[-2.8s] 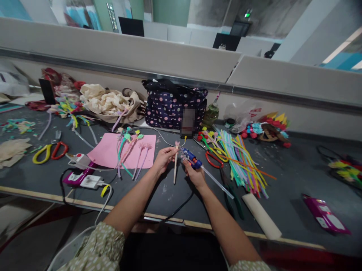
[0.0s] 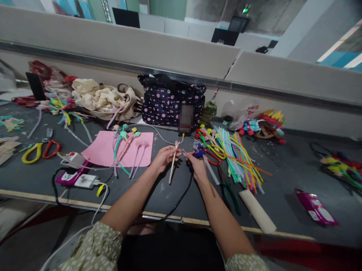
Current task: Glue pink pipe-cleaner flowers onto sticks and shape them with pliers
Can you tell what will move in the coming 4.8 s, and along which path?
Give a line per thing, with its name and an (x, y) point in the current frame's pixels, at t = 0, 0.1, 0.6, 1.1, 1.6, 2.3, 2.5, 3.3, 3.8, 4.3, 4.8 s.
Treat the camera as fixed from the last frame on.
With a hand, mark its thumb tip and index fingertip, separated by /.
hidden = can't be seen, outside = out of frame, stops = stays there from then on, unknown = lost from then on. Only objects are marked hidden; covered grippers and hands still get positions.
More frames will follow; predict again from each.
left hand: (178, 149)/(177, 150) (180, 151)/(179, 151) (181, 152)/(181, 153) (180, 152)/(179, 153) (183, 157)/(181, 159) (184, 159)/(183, 161) (185, 159)/(183, 161) (185, 159)/(183, 162) (185, 160)/(183, 162) (183, 157)/(183, 159) (183, 155)/(182, 157)

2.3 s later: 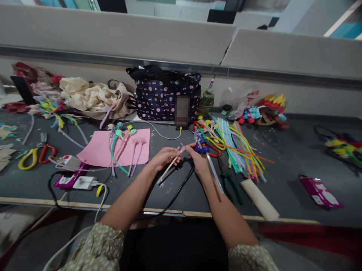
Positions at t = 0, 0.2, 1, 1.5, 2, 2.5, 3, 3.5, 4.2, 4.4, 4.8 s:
blue hot glue gun: (202, 145) (201, 145) (201, 145) (201, 145) (204, 146) (203, 146) (201, 145) (200, 145) (203, 145) (203, 145) (192, 148)
stick with pink pipe-cleaner flower: (171, 164) (171, 164) (171, 164) (171, 164) (171, 163) (170, 162) (170, 162) (171, 164) (172, 163) (171, 161) (170, 155)
left hand: (181, 153)/(181, 156) (182, 153)/(181, 156) (182, 154)/(181, 156) (182, 154)/(181, 156) (181, 151)/(181, 154) (180, 149)/(180, 151) (182, 152)/(179, 154) (182, 153)/(180, 155) (181, 150)/(181, 153) (179, 148)/(179, 150) (172, 143)/(172, 144)

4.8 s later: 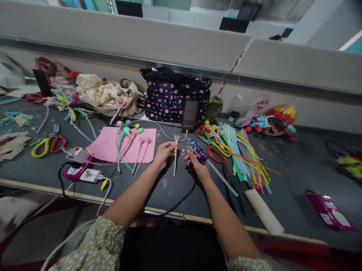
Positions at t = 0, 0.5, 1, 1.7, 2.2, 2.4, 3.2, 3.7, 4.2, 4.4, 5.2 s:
blue hot glue gun: (198, 151) (193, 153) (193, 154) (193, 154) (193, 155) (192, 155) (192, 155) (192, 155) (199, 150) stops
stick with pink pipe-cleaner flower: (175, 157) (176, 158) (176, 158) (176, 157) (176, 158) (176, 157) (176, 157) (176, 157) (174, 157) (174, 159) (174, 165)
left hand: (179, 144)/(178, 145) (178, 144)/(178, 146) (179, 144)/(179, 147) (179, 144)/(178, 147) (179, 144)/(178, 147) (179, 144)/(178, 147) (179, 144)/(178, 147) (179, 144)/(178, 147) (177, 143)/(177, 145) (178, 145)/(177, 147) (183, 151)/(181, 153)
right hand: (189, 152)/(187, 156) (184, 155)/(183, 159) (183, 155)/(184, 158) (183, 155)/(185, 160) (183, 156)/(184, 161) (183, 157)/(184, 161) (183, 157)/(185, 162) (182, 157)/(185, 162) (190, 151)/(191, 154) (193, 150)/(195, 152) (192, 151)/(194, 152)

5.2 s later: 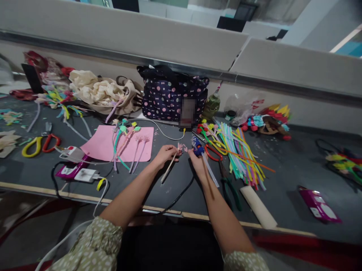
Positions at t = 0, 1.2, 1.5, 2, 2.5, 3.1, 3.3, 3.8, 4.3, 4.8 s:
left hand: (181, 150)/(179, 152) (182, 154)/(181, 156) (183, 154)/(182, 156) (184, 154)/(182, 157) (185, 155)/(182, 158) (185, 156)/(183, 158) (185, 156)/(183, 158) (183, 151)/(181, 154) (179, 147)/(178, 147) (181, 147)/(179, 147)

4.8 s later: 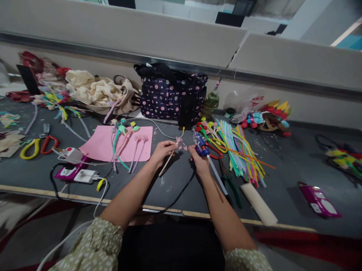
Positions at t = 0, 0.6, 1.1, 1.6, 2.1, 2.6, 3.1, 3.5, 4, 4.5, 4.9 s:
blue hot glue gun: (201, 146) (201, 146) (201, 146) (201, 146) (199, 148) (192, 151) stops
left hand: (180, 146)/(178, 146) (184, 152)/(181, 153) (184, 152)/(182, 154) (184, 153)/(182, 154) (179, 144)/(178, 144) (176, 141)/(175, 142) stops
right hand: (190, 146)/(191, 148) (189, 147)/(191, 148) (189, 147)/(192, 148) (190, 147)/(192, 147) (190, 146)/(187, 152) (182, 151)/(181, 158) (182, 152)/(181, 158) (181, 152)/(182, 156) (181, 152)/(184, 158) stops

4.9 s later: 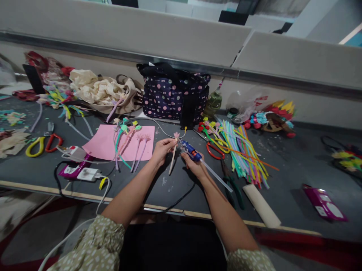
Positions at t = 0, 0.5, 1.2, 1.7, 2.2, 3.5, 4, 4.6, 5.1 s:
blue hot glue gun: (192, 152) (192, 152) (192, 152) (199, 147) (202, 145) (204, 145) (206, 146) (203, 146) (200, 146)
left hand: (178, 141)/(177, 142) (178, 142)/(177, 143) (178, 141)/(176, 142) (176, 140)/(175, 141) (179, 145)/(179, 145) (182, 147)/(181, 148) (183, 149)/(181, 150) (184, 153)/(182, 154) (184, 153)/(182, 155)
right hand: (182, 154)/(185, 159) (182, 153)/(186, 159) (182, 153)/(186, 158) (189, 147)/(189, 150) (192, 147)/(192, 149) (192, 146)/(194, 148) (194, 145)/(195, 147) (191, 147)/(193, 149) (191, 149)/(192, 149)

